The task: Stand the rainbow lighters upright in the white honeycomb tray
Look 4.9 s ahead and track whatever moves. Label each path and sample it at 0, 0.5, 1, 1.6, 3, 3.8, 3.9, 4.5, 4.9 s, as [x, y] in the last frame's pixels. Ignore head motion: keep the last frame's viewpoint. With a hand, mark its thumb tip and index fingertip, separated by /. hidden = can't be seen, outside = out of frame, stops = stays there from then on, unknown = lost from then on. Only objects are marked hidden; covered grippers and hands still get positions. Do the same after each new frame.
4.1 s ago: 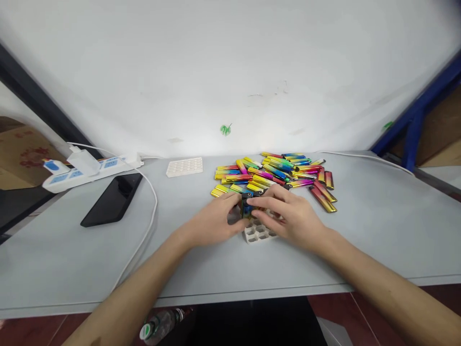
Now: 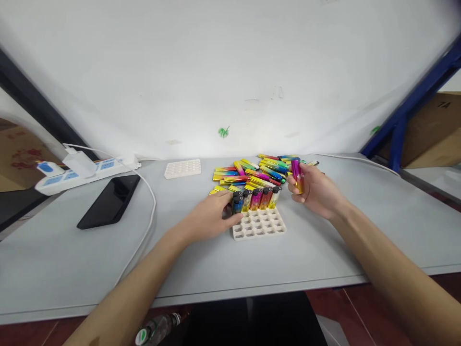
magenta and gold lighter: [297, 176] [305, 179] [303, 179] [300, 191] [244, 203] stops
red and gold lighter: [319, 210] [319, 210] [319, 210] [319, 210] [319, 210] [296, 193] [298, 192] [299, 183] [300, 182]
left hand: [242, 214]/[229, 214] [243, 214]/[229, 214] [243, 214]/[229, 214] [241, 214]/[238, 208] stops
right hand: [298, 164]/[294, 173] [298, 170]/[304, 184] [297, 169]/[303, 183] [303, 184]/[295, 185] [299, 198]/[296, 187] [296, 196]/[295, 190] [297, 194]/[296, 193] [296, 166]/[293, 189] [295, 171]/[298, 187]

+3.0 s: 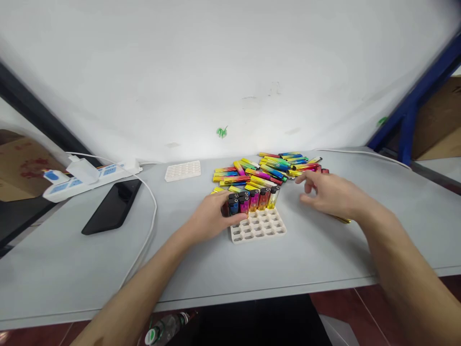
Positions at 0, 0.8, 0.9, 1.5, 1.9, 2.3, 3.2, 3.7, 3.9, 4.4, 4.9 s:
red and gold lighter: [339, 217] [299, 191] [301, 190] [300, 181] [302, 181] [301, 181] [278, 197] [260, 206] [258, 206] [256, 203] [255, 204]
left hand: [248, 214]/[237, 210] [248, 214]/[237, 208] [248, 214]/[237, 208] [247, 214]/[236, 209] [248, 214]/[237, 208] [247, 214]/[238, 207] [248, 212]/[242, 202] [248, 212]/[243, 202] [248, 211]/[244, 202] [254, 215]/[245, 187] [253, 213]/[246, 179]
right hand: [302, 196]/[298, 184] [299, 194]/[297, 188] [300, 192]/[299, 191] [297, 164]/[295, 188] [296, 168]/[300, 185] [295, 171]/[300, 185] [290, 187]/[286, 186] [269, 205]/[266, 198] [265, 209]/[262, 201] [265, 204]/[263, 195] [264, 204]/[261, 196]

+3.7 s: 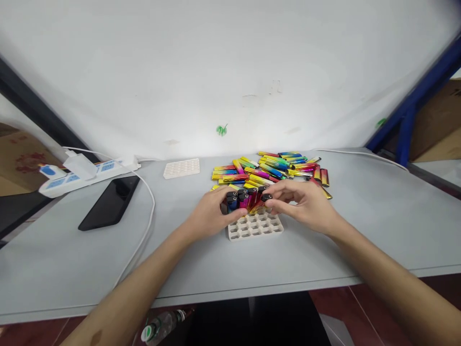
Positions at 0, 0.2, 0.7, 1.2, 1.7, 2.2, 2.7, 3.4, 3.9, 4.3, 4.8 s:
red and gold lighter: [323, 191] [323, 191] [323, 191] [323, 191] [315, 185] [311, 182] [303, 171] [291, 189] [291, 188] [294, 176] [295, 188]
left hand: [247, 210]/[242, 201] [246, 210]/[242, 201] [253, 213]/[243, 185] [251, 211]/[245, 177] [252, 212]/[243, 181] [250, 216]/[245, 189] [249, 216]/[246, 191] [250, 216]/[245, 192] [250, 216]/[246, 192] [251, 216]/[245, 192] [249, 211]/[243, 189]
right hand: [267, 204]/[264, 197] [263, 207]/[260, 200] [263, 203]/[261, 194] [263, 202]/[259, 195] [281, 182]/[277, 182] [310, 186]/[318, 191] [290, 177]/[291, 182] [286, 173]/[289, 195] [285, 175]/[287, 194] [297, 165]/[289, 176] [293, 185]/[299, 176]

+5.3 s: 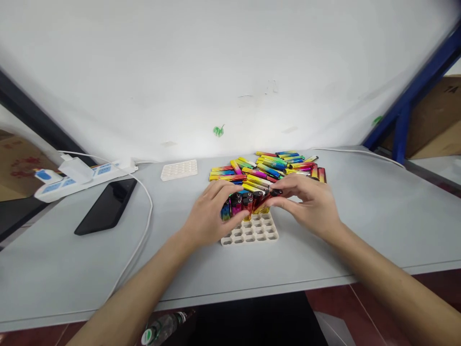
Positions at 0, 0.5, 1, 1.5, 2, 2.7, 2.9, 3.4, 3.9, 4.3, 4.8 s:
red and gold lighter: [315, 172] [315, 172] [315, 172] [321, 170] [321, 168] [304, 169] [300, 174] [299, 176] [297, 181] [296, 181] [287, 186]
left hand: [245, 211]/[245, 191] [246, 212]/[249, 194] [250, 219]/[262, 200] [246, 213]/[254, 200] [244, 211]/[253, 200] [243, 208]/[248, 196] stops
right hand: [269, 204]/[273, 192] [260, 211]/[257, 199] [320, 169]/[318, 172] [315, 174]/[325, 172] [324, 173]/[327, 172] [295, 173]/[295, 166] [292, 177]/[294, 171] [298, 161]/[293, 179] [292, 170]/[295, 186] [292, 167]/[293, 187] [283, 176]/[285, 186]

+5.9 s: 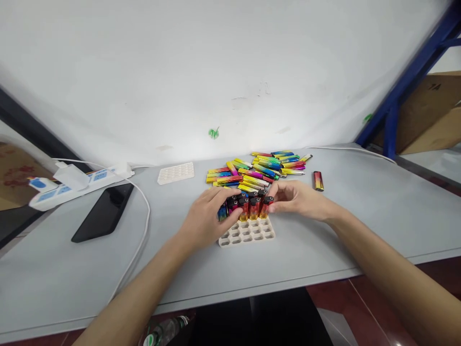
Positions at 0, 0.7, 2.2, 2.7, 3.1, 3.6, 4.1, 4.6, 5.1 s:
white honeycomb tray: [247, 229] [246, 229] [245, 229] [246, 228] [246, 229] [246, 229] [243, 232] [228, 240] [245, 230]
red and gold lighter: [318, 181] hidden [300, 175] [294, 182] [292, 181] [293, 185] [233, 219] [221, 220] [222, 216]
left hand: [237, 209]/[240, 194] [237, 208]/[239, 194] [241, 212]/[238, 198] [242, 212]/[238, 201] [242, 212]/[237, 202] [233, 221]/[228, 212] [224, 224]/[227, 219] [226, 233]/[229, 220] [231, 228]/[229, 214]
right hand: [268, 209]/[272, 203] [305, 173]/[310, 169] [303, 155]/[290, 181] [287, 170]/[295, 190] [285, 169]/[294, 191] [287, 166]/[283, 189] [239, 217]/[238, 214] [223, 224]/[222, 217] [251, 168]/[254, 176]

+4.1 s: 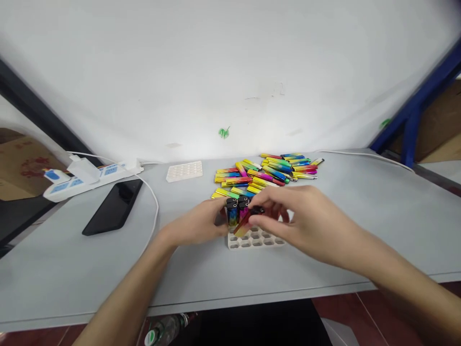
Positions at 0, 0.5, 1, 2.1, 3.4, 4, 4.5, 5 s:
white honeycomb tray: [254, 235] [238, 243] [255, 234] stops
red and gold lighter: [246, 222] [232, 221] stops
left hand: [234, 226]/[236, 221] [236, 235]/[240, 222] [241, 230]/[238, 216] [247, 231]/[242, 212] [250, 230]/[243, 211] [251, 231]/[244, 212] [250, 230]/[243, 213] [245, 227]/[243, 213]
right hand: [253, 221]/[251, 217] [235, 226]/[233, 219] [264, 170]/[266, 178] [283, 165]/[287, 170] [289, 157]/[282, 183] [286, 163]/[291, 185] [284, 167]/[290, 187] [288, 165]/[286, 172]

